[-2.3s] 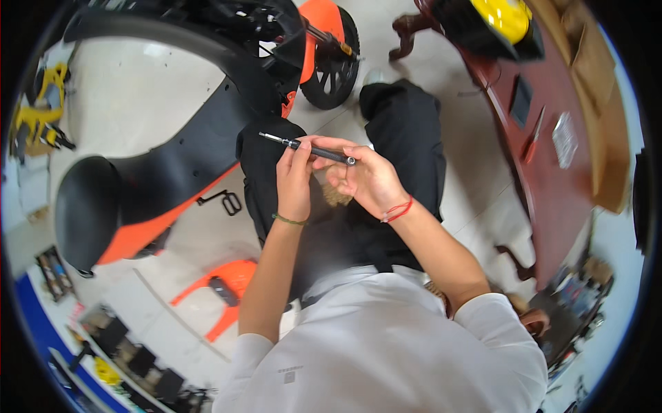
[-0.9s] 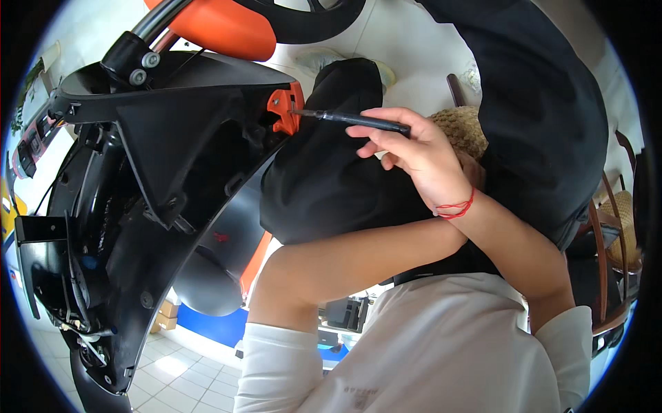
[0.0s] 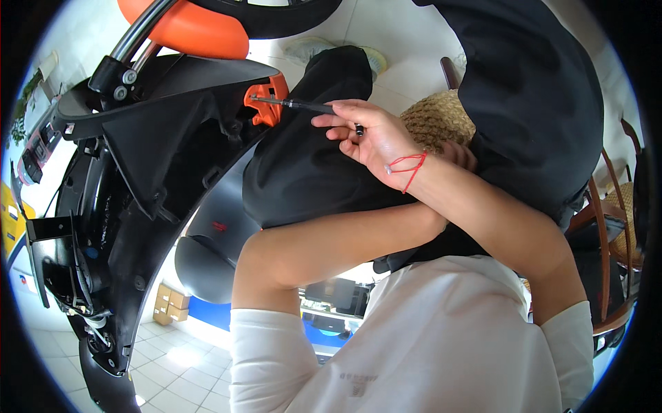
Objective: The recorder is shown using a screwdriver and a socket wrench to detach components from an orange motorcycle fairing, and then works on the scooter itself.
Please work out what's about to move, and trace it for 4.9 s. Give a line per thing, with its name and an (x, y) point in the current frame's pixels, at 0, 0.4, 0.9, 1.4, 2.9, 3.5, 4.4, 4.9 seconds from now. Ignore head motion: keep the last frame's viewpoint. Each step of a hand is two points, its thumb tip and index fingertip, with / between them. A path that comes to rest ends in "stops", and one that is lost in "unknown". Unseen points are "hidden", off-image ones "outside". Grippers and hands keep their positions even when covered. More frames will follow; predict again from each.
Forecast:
black L-shaped socket wrench with screwdriver bit: (308, 106) (312, 109) (311, 110) (308, 119) (309, 109) (306, 120) (305, 109) (305, 111)
left hand: (454, 174)/(458, 150) (454, 176)/(457, 149) (456, 178)/(457, 150) (455, 176)/(457, 150) (297, 128)/(288, 109) (281, 104)/(296, 89) stops
right hand: (343, 105)/(333, 107) (341, 110)/(332, 111) (342, 109)/(330, 112) (333, 119)/(337, 144) (337, 130)/(331, 114) (349, 118)/(337, 147) (337, 120)/(337, 144) (335, 146)/(346, 138)

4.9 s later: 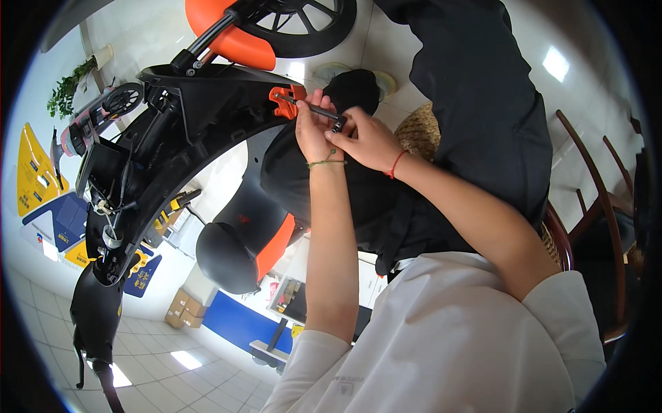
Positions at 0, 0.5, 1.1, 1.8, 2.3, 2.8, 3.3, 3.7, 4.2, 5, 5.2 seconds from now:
right hand: (332, 133)/(344, 130) (340, 128)/(345, 119) (338, 124)/(344, 118) (335, 128)/(350, 128) (336, 132)/(346, 118) (335, 126)/(342, 115) (339, 128)/(341, 114) (329, 123)/(331, 133) (331, 123)/(342, 123) (336, 120)/(341, 123) (336, 122)/(344, 117)

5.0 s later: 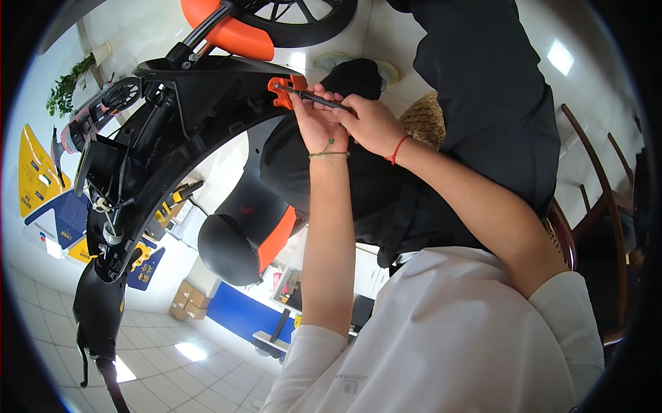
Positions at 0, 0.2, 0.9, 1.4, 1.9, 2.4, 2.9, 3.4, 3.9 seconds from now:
right hand: (337, 111)/(342, 113) (337, 112)/(345, 108) (332, 116)/(348, 113) (337, 110)/(346, 105) (335, 113)/(348, 114) (336, 117)/(342, 109) (337, 100)/(343, 97) (281, 79)/(288, 84) (275, 87)/(287, 88)

